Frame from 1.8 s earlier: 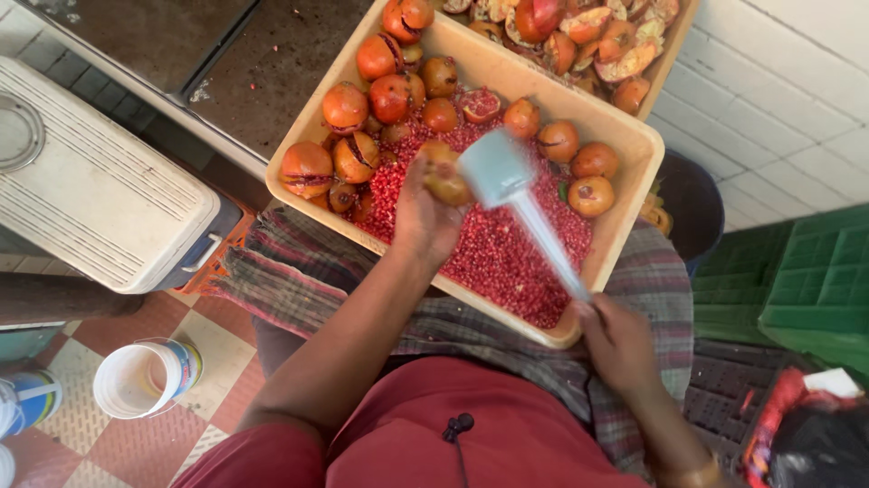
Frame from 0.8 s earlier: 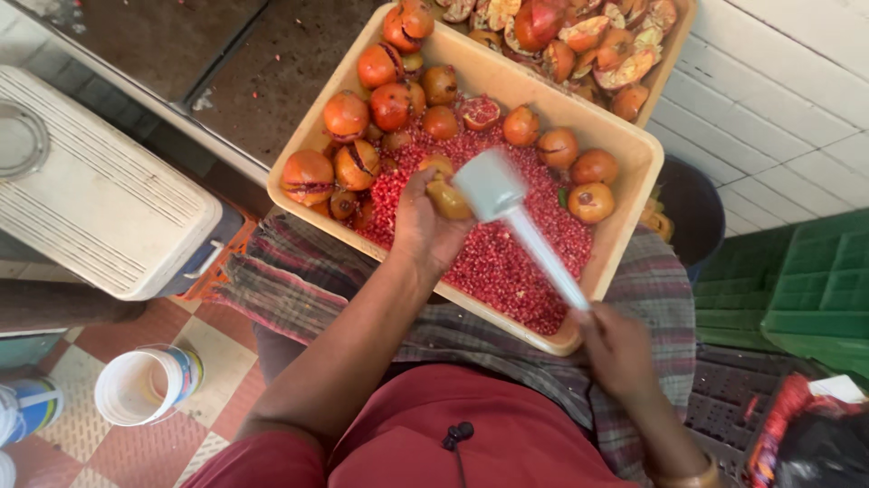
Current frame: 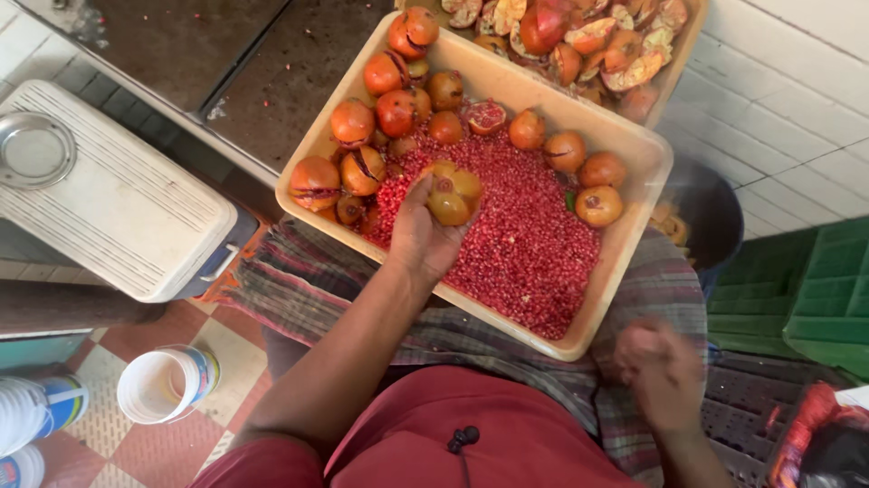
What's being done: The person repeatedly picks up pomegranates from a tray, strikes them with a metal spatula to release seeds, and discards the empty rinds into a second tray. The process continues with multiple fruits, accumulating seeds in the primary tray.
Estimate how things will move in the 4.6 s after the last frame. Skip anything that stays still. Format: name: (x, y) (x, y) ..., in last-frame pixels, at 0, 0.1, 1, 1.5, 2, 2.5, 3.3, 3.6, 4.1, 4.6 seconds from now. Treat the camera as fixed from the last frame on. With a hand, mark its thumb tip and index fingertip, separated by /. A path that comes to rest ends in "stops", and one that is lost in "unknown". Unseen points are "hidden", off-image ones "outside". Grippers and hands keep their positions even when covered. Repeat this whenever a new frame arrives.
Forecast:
metal spatula: (675, 217) (804, 328) (701, 216) (710, 242) (719, 258) (603, 208) (702, 216) (538, 124) (524, 159) (648, 151)
yellowish pomegranate half: (451, 194) (458, 192) (511, 5) (510, 9) (510, 9) (510, 9) (510, 9) hidden hidden hidden
orange pomegranate half: (485, 117) (485, 117) (485, 117) (485, 117) (484, 129) (484, 143) (486, 179) (533, 243) (526, 258) (541, 237)
left hand: (430, 171)/(451, 163) (434, 172)/(448, 164) (528, 47)/(512, 26) (485, 91)/(482, 88) (495, 111)/(488, 107) (480, 167)/(477, 127) (492, 205)/(476, 181) (519, 271)/(521, 227) (520, 281)/(525, 239) (535, 247)/(518, 214)
right hand: (628, 331)/(616, 344) (657, 335)/(631, 342) (644, 322)/(628, 338) (637, 333)/(624, 324) (641, 338)/(632, 321) (610, 317)/(598, 307) (621, 310)/(622, 317) (529, 283)/(542, 224) (530, 286)/(541, 238) (552, 249)/(583, 214)

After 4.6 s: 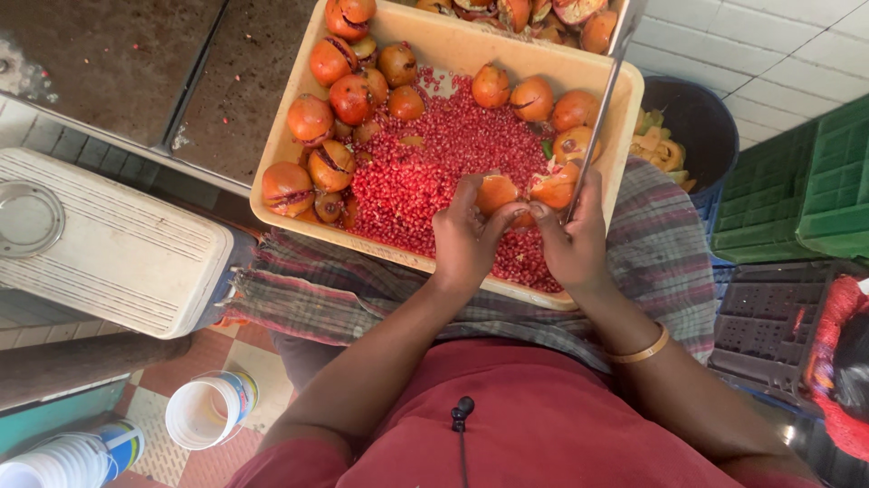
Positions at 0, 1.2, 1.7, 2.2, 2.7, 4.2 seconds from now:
metal spatula: (611, 81) (564, 46) (494, 184) hidden hidden (492, 187)
orange pomegranate half: (523, 194) (483, 155) (429, 133) (444, 152) (453, 149) (422, 138)
left hand: (518, 205)/(495, 176) (457, 132)/(463, 125) (401, 130)/(432, 118) (409, 133)/(441, 123) (395, 140)/(440, 119) (391, 143)/(434, 118)
right hand: (536, 204)/(559, 161) (544, 192)/(553, 179) (580, 263)/(591, 261) (620, 261)/(609, 263) (637, 283)/(631, 280) (591, 269)/(602, 271)

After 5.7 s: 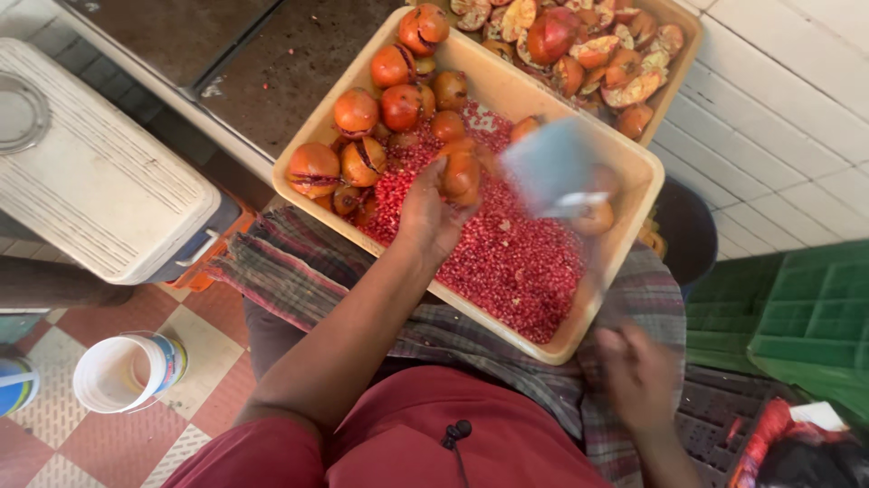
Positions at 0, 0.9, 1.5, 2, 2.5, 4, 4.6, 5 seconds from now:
metal spatula: (573, 210) hidden hidden hidden (688, 233) (756, 275) (619, 235) (615, 150)
orange pomegranate half: (459, 172) (462, 178) (428, 183) (443, 207) hidden hidden hidden hidden
scored orange pomegranate: (525, 130) (525, 130) (525, 130) (525, 130) (525, 130) (525, 130) (536, 186) (500, 232)
left hand: (441, 156)/(464, 153) (426, 161)/(450, 155) (406, 161)/(424, 154) (409, 187)/(435, 180) (523, 93)/(521, 85) (556, 89)/(535, 75) (518, 213)/(550, 170) (489, 268)/(508, 203)
right hand: (604, 340)/(600, 340) (612, 353)/(606, 364) (654, 347)/(625, 351) (607, 368)/(593, 363) (633, 335)/(617, 355) (665, 350)/(624, 353) (579, 314)/(566, 327) (545, 264)/(542, 247)

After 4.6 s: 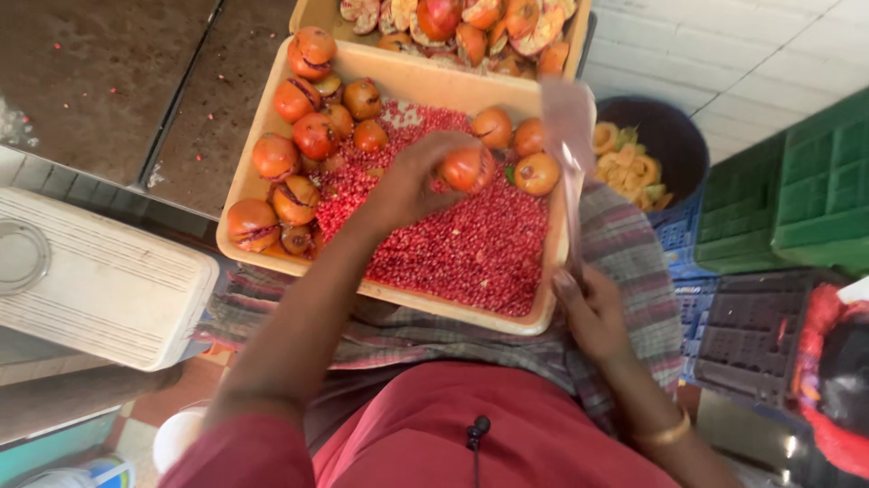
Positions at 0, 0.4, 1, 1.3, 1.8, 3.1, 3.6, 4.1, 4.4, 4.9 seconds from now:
metal spatula: (572, 183) (527, 105) (503, 128) (519, 125) hidden (414, 198) (507, 126) (565, 98) (481, 81) (504, 172)
scored orange pomegranate: (466, 167) (432, 228) (440, 238) (419, 227) (392, 194) (463, 267) (471, 240) (484, 199) (462, 188) (445, 177)
small orange pomegranate half: hidden (489, 235) (506, 271) (523, 266) (498, 200) stops
left hand: (462, 197)/(472, 147) (438, 265)/(432, 197) (417, 244)/(443, 202) (405, 211)/(431, 188) (359, 190)/(391, 174) (466, 296)/(471, 240) (472, 258)/(461, 224) (468, 205)/(458, 172) (454, 185)/(454, 172) (393, 173)/(426, 156)
right hand: (555, 275)/(549, 291) (498, 240)/(495, 223) (522, 275)/(488, 250) (533, 262)/(506, 245) (651, 248)/(639, 249) (478, 291)/(472, 248) (482, 255)/(490, 237) (491, 207)/(505, 190) (490, 193)/(504, 187) (554, 282)/(555, 273)

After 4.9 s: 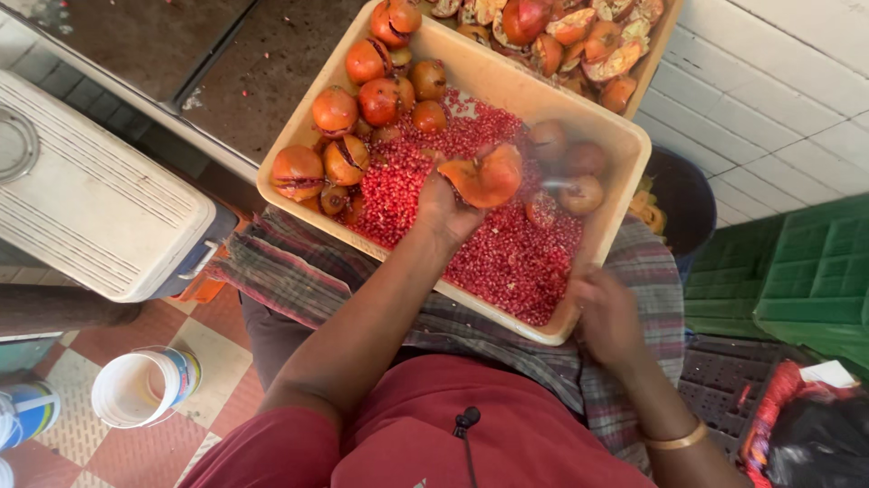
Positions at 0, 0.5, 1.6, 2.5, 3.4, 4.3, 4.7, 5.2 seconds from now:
metal spatula: (559, 183) (561, 174) (656, 193) (546, 192) (536, 204) (534, 208) (532, 210) hidden
scored orange pomegranate: (485, 176) (475, 171) (539, 192) (464, 134) (456, 158) (459, 159) (460, 156) (444, 172)
left hand: (434, 159)/(471, 152) (431, 152)/(463, 146) (521, 197)/(534, 173) (418, 126)/(457, 114) (437, 143)/(451, 144) (419, 139)/(458, 138) (424, 144)/(460, 143) (408, 154)/(437, 150)
right hand: (587, 298)/(583, 290) (591, 296)/(594, 296) (608, 285)/(603, 282) (580, 290)/(570, 279) (585, 310)/(584, 322) (634, 342)/(607, 333) (578, 314)/(581, 316) (604, 302)/(598, 305)

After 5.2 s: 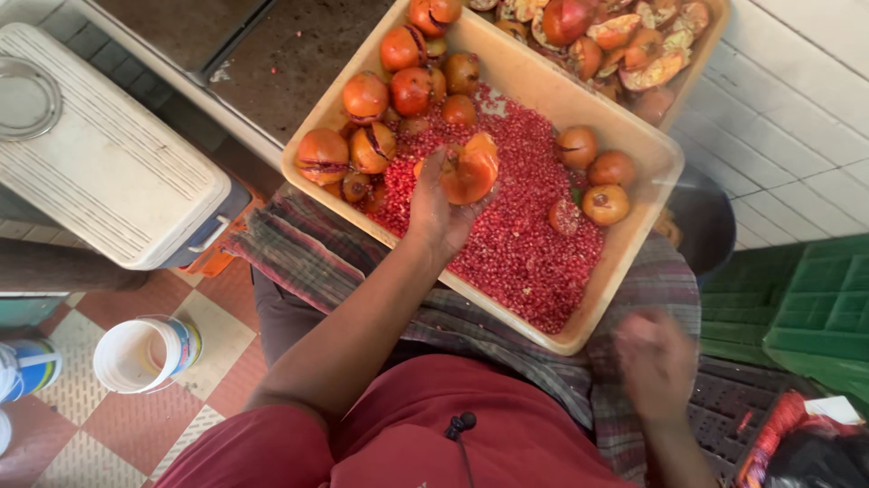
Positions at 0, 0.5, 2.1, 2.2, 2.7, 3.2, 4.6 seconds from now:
metal spatula: hidden hidden (712, 232) (712, 234) (647, 216) (460, 162) (567, 86)
small orange pomegranate half: (565, 216) (565, 216) (565, 216) (565, 216) (557, 238) (494, 267) (511, 178)
left hand: (434, 148)/(464, 146) (442, 145)/(481, 144) (601, 121)/(603, 97) (564, 206)/(566, 197) (539, 250)/(552, 228) (480, 275)/(495, 229) (479, 146)/(494, 159)
right hand: (619, 316)/(611, 318) (626, 339)/(612, 337) (640, 330)/(620, 342) (634, 326)/(613, 337) (571, 318)/(582, 296) (493, 289)/(491, 261) (574, 216)/(557, 212)

